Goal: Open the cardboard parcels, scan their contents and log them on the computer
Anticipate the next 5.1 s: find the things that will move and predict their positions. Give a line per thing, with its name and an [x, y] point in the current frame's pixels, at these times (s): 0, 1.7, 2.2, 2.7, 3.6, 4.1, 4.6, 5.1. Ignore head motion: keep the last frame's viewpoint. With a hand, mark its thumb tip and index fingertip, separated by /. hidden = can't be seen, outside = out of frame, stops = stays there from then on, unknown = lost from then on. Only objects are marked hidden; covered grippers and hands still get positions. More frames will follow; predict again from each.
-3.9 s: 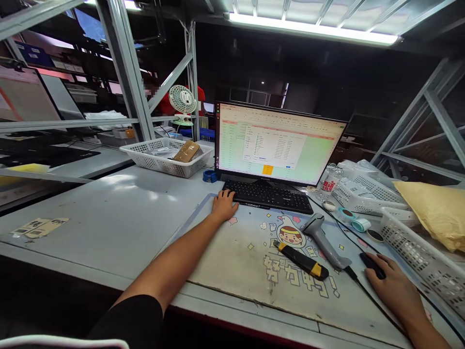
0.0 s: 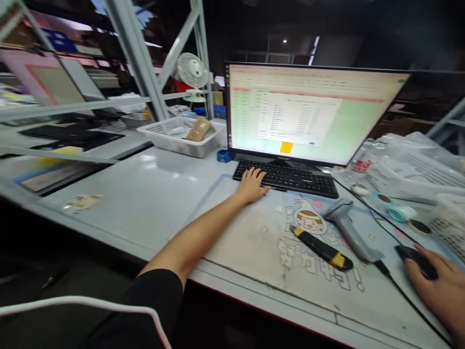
left hand: [269, 186]/[265, 173] [317, 182]/[311, 177] unknown

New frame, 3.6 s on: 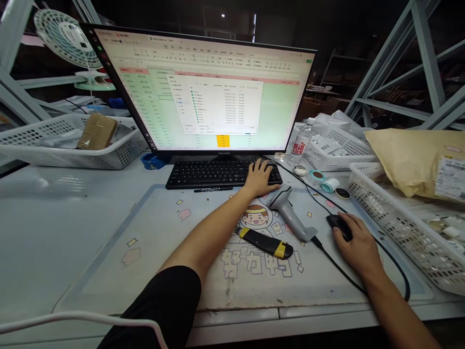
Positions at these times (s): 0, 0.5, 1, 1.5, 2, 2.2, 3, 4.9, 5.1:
left hand: [279, 184]/[273, 169] [270, 175]/[263, 161] [272, 182]/[265, 170] [273, 174]/[268, 164] [200, 177]/[199, 174] [181, 185]/[177, 175] [188, 190]/[182, 176] stops

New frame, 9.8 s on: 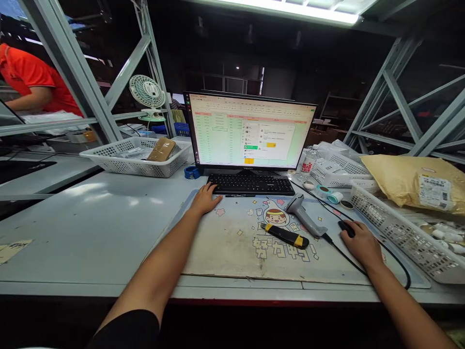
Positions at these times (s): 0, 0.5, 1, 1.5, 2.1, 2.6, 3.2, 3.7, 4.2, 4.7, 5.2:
right hand: [344, 229]/[345, 222] [345, 228]/[345, 221] [343, 227]/[344, 219] [343, 227]/[345, 220] [343, 227]/[345, 218] [336, 223]/[336, 212] [336, 224]/[338, 217] stops

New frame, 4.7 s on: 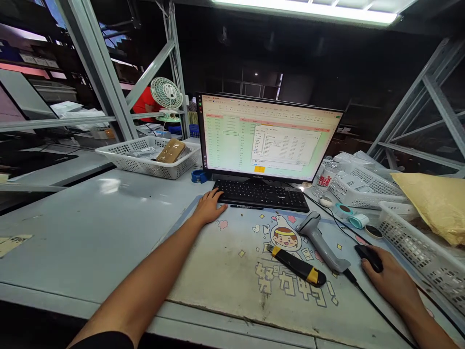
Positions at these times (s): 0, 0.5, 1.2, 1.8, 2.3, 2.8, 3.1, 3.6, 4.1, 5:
black wired computer mouse: [369, 258] [369, 259] [369, 258] [369, 258] [369, 257] [369, 259] [369, 259] [370, 259] [371, 259] [378, 266]
right hand: [364, 257]/[366, 248] [363, 258]/[366, 249] [364, 258]/[365, 244] [363, 257]/[367, 248] [364, 258]/[367, 246] [364, 259]/[364, 247] [364, 259]/[363, 248] [364, 259]/[362, 247] [366, 259]/[366, 248] [335, 223]/[335, 211]

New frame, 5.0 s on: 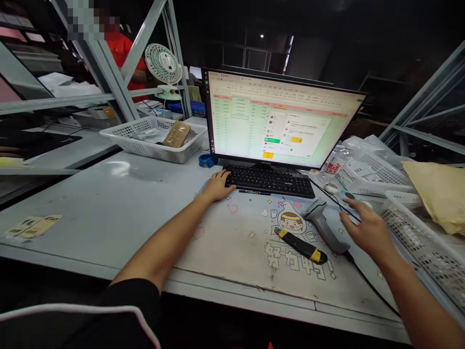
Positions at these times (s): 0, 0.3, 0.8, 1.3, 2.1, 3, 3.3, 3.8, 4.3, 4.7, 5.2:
left hand: [234, 186]/[230, 172] [239, 185]/[232, 172] [238, 187]/[232, 173] [238, 186]/[232, 173] [243, 187]/[239, 176] [238, 181]/[224, 164] [241, 181]/[229, 168] [239, 184]/[232, 173] [240, 184]/[232, 174] [244, 185]/[238, 172] [239, 185]/[232, 173]
right hand: [340, 211]/[340, 200] [263, 187]/[262, 179] [245, 179]/[249, 175] [256, 185]/[255, 179] [260, 182]/[258, 179] [267, 184]/[265, 180] [267, 183]/[265, 179] [260, 185]/[261, 179] [252, 186]/[251, 181] [256, 179]/[256, 176] [257, 184]/[257, 178]

